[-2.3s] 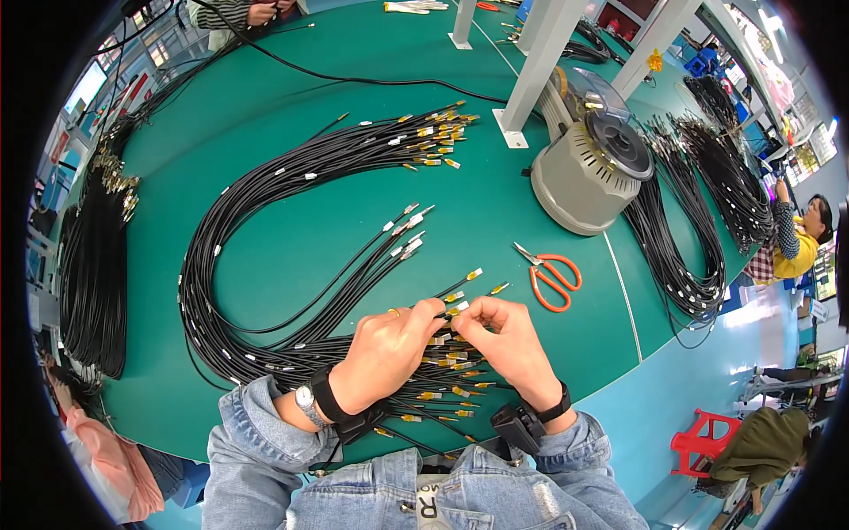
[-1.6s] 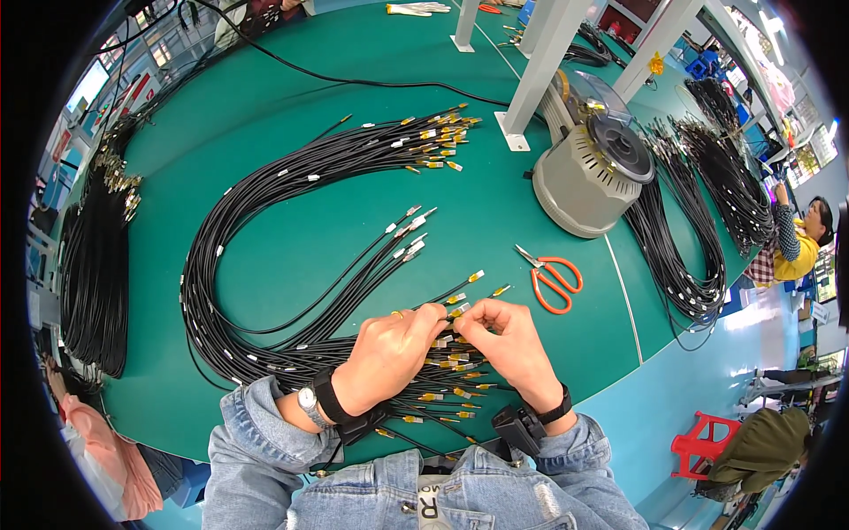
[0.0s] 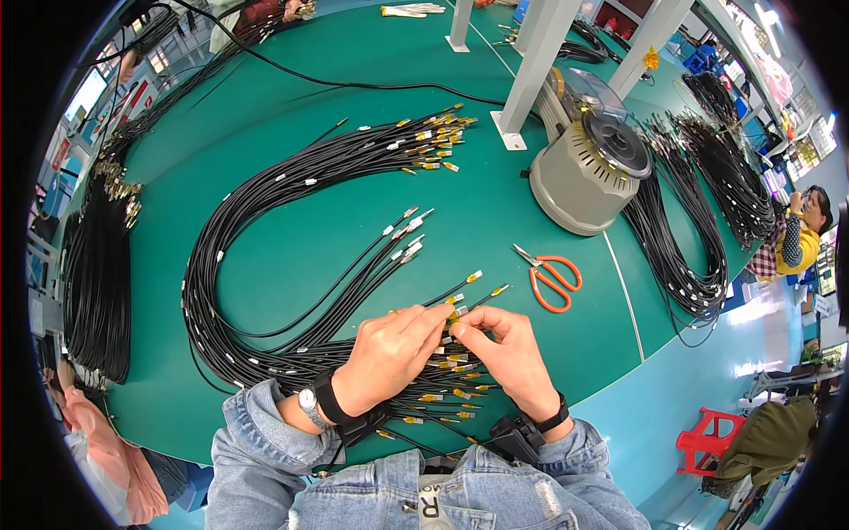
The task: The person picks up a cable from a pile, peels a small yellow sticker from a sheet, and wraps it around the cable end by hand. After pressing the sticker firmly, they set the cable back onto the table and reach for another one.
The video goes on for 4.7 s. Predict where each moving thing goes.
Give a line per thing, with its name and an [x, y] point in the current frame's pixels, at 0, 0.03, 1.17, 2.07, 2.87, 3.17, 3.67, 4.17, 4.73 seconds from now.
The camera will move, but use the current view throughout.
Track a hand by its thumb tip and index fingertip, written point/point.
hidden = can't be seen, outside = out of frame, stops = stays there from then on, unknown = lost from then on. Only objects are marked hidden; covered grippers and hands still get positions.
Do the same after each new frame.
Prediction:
left hand: [439, 331]/[447, 307] [439, 331]/[447, 307] [439, 330]/[443, 312] [439, 327]/[447, 311] [437, 318]/[442, 306] [439, 320]/[442, 307] [432, 316]/[425, 315] [436, 323]/[428, 321] [437, 326]/[431, 323]

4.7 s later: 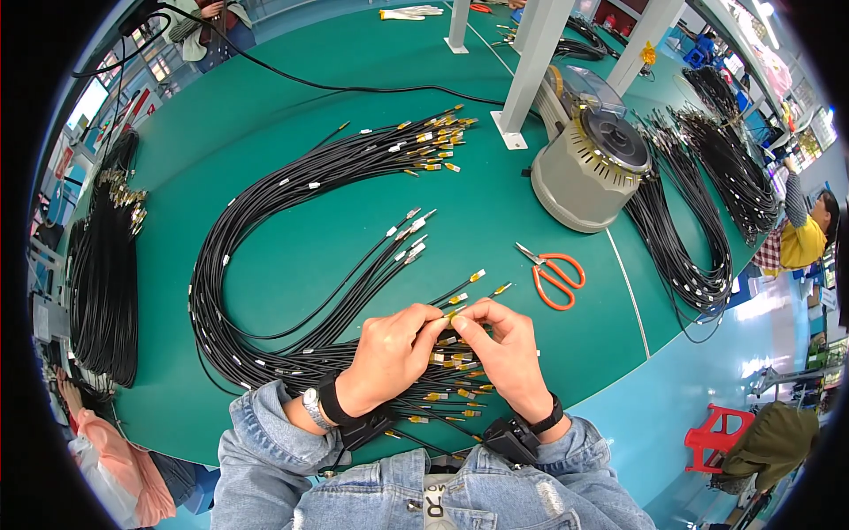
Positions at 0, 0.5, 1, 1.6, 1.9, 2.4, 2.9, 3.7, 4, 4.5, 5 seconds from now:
black cable with metal connector: [454, 314] [453, 311] [450, 312] [443, 336] hidden hidden hidden hidden hidden hidden hidden
black cable with metal connector: hidden hidden hidden hidden hidden hidden hidden [415, 255] [416, 274] [422, 297] [427, 297]
small yellow sticker: [450, 317] [448, 315] [442, 317] [436, 341] hidden hidden hidden hidden hidden hidden hidden
small yellow sticker: hidden hidden hidden hidden hidden hidden [643, 150] [551, 260] [476, 298] [425, 308] [423, 305]
left hand: [440, 325]/[435, 322] [438, 325]/[435, 326] [431, 322]/[434, 337] [429, 347]/[429, 359] [443, 352]/[450, 337] [442, 346]/[446, 329] [442, 348]/[445, 332] [392, 269]/[387, 264] [407, 292]/[405, 292] [411, 312]/[411, 310] [414, 315]/[411, 314]
right hand: [457, 322]/[456, 323] [452, 319]/[452, 323] [445, 319]/[442, 315] [464, 315]/[454, 314] [648, 205]/[637, 201] [653, 143]/[647, 145] [646, 148]/[646, 154] [565, 263]/[550, 257] [482, 310]/[476, 300] [426, 317]/[425, 312] [427, 314]/[426, 312]

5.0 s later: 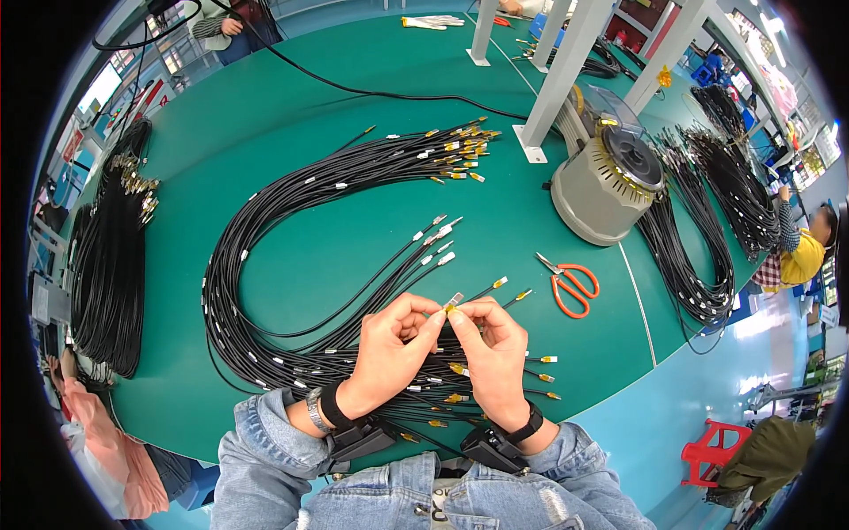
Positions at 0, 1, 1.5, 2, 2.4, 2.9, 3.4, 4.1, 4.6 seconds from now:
left hand: [441, 318]/[437, 317] [437, 315]/[430, 329] [437, 316]/[429, 329] [432, 315]/[427, 324] [443, 323]/[448, 303] [429, 319]/[435, 302] [429, 317]/[430, 312] [433, 315]/[436, 326] [431, 313]/[436, 341]

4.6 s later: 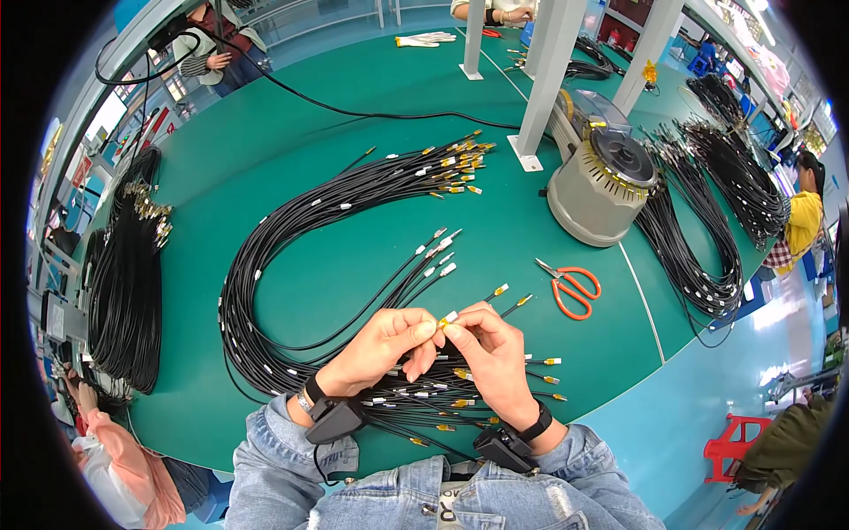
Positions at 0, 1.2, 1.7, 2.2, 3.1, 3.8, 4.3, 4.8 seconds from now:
black cable with metal connector: [450, 318] [442, 331] [472, 335] hidden hidden hidden hidden hidden
small yellow sticker: hidden hidden hidden hidden [550, 273] [462, 300] stops
left hand: [432, 321]/[439, 347] [444, 339]/[448, 343] [463, 345]/[468, 333] [441, 296]/[438, 283] [445, 296]/[436, 298] [453, 308]/[444, 294] stops
right hand: [451, 330]/[449, 330] [496, 309]/[486, 303] [675, 198]/[667, 193] [656, 165]/[653, 168] [557, 277]/[554, 276] [464, 311]/[465, 306] stops

